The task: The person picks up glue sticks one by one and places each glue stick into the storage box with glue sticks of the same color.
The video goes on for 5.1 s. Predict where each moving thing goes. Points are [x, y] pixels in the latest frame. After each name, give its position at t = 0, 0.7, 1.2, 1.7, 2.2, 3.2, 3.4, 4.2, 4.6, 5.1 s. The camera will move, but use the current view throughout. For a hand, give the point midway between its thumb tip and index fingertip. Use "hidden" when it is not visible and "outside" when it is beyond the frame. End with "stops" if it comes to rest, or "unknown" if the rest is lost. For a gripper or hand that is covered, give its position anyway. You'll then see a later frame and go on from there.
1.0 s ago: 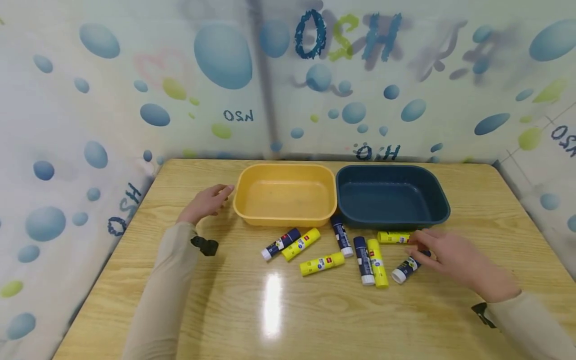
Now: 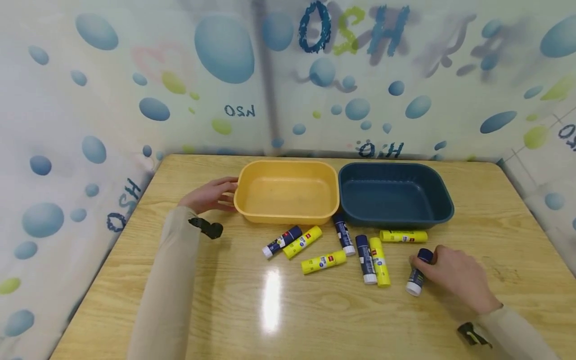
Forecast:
dark blue glue stick: [419, 272] [416, 273] [403, 257] [381, 229] [360, 209] [315, 189] [310, 190] [308, 195] stops
right hand: [419, 267] [407, 268] [393, 251] [372, 226] [349, 204] [307, 184] [302, 186] [300, 192] [304, 186] [319, 193]

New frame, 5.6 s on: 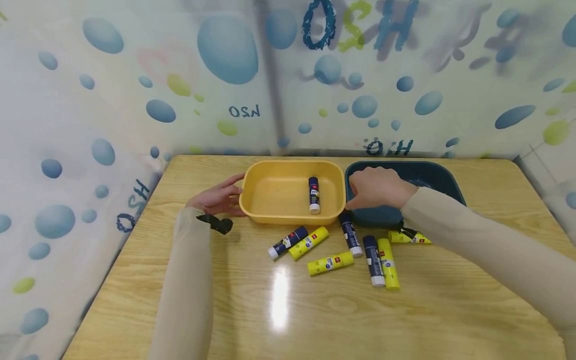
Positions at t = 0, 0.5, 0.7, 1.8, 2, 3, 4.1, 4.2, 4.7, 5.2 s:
yellow glue stick: [389, 264] [389, 264] [389, 264] [386, 263] [387, 264] [386, 251] [393, 209] [394, 203] [398, 190] [410, 193]
right hand: [349, 206] [361, 231] [366, 249] [378, 259] [379, 258] [380, 248] [387, 205] [389, 201] [391, 187] [406, 193]

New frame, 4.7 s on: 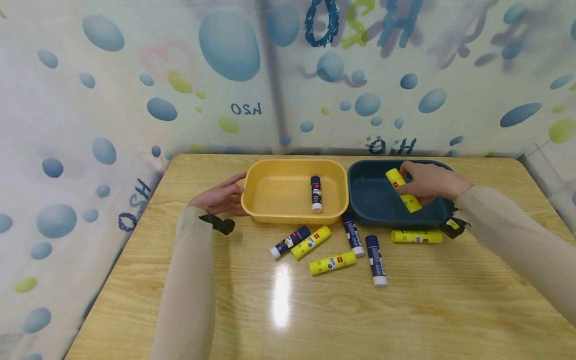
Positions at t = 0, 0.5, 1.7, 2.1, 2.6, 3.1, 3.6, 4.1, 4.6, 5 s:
yellow glue stick: [403, 190] [415, 193] [420, 195] stops
dark blue glue stick: [376, 261] [376, 261] [376, 261] [376, 261] [376, 261] [376, 260] [376, 260] [378, 263] [369, 251] [353, 238]
right hand: [395, 186] [410, 192] [411, 205] [408, 228] [398, 255] [376, 261] [372, 261] [374, 264] [366, 250] [352, 238]

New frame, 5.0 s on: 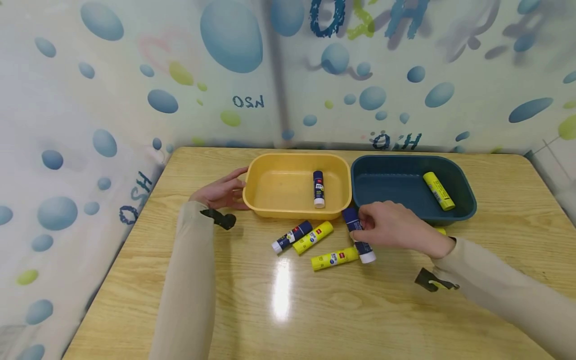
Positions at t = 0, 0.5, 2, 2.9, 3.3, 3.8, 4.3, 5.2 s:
dark blue glue stick: [358, 235] [346, 213] [324, 189] stops
right hand: [355, 235] [342, 213] [317, 185] [313, 189] [319, 195] [333, 201] [344, 208] [342, 244]

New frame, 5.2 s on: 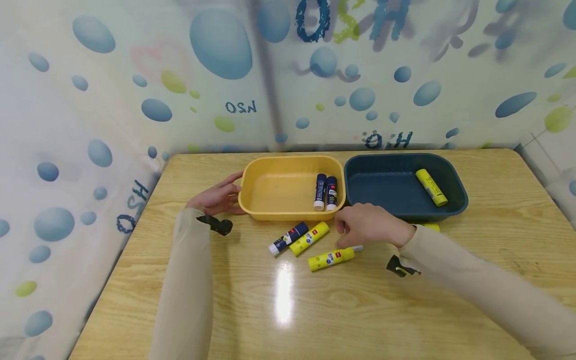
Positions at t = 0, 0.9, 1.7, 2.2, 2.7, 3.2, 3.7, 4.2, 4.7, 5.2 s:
yellow glue stick: [331, 259] [328, 261] [328, 260] [327, 261] [339, 255] [363, 241] [382, 226] [396, 208] [399, 199] [401, 204]
right hand: [336, 243] [322, 263] [320, 261] [320, 265] [330, 259] [352, 246] [371, 233] [385, 213] [389, 202] [394, 205]

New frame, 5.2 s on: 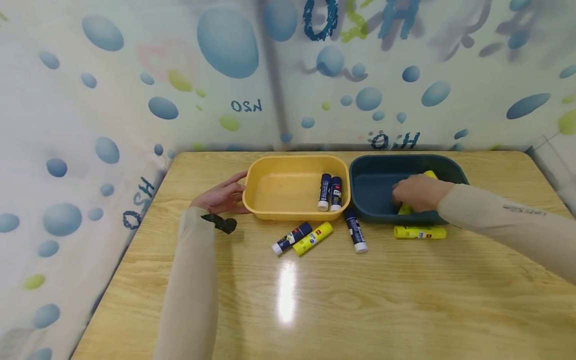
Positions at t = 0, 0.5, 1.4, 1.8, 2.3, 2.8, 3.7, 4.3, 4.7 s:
yellow glue stick: [408, 206] [407, 204] [417, 195] [423, 189] stops
right hand: [400, 206] [399, 203] [402, 200] [405, 207] [404, 224] [407, 243] [412, 245] stops

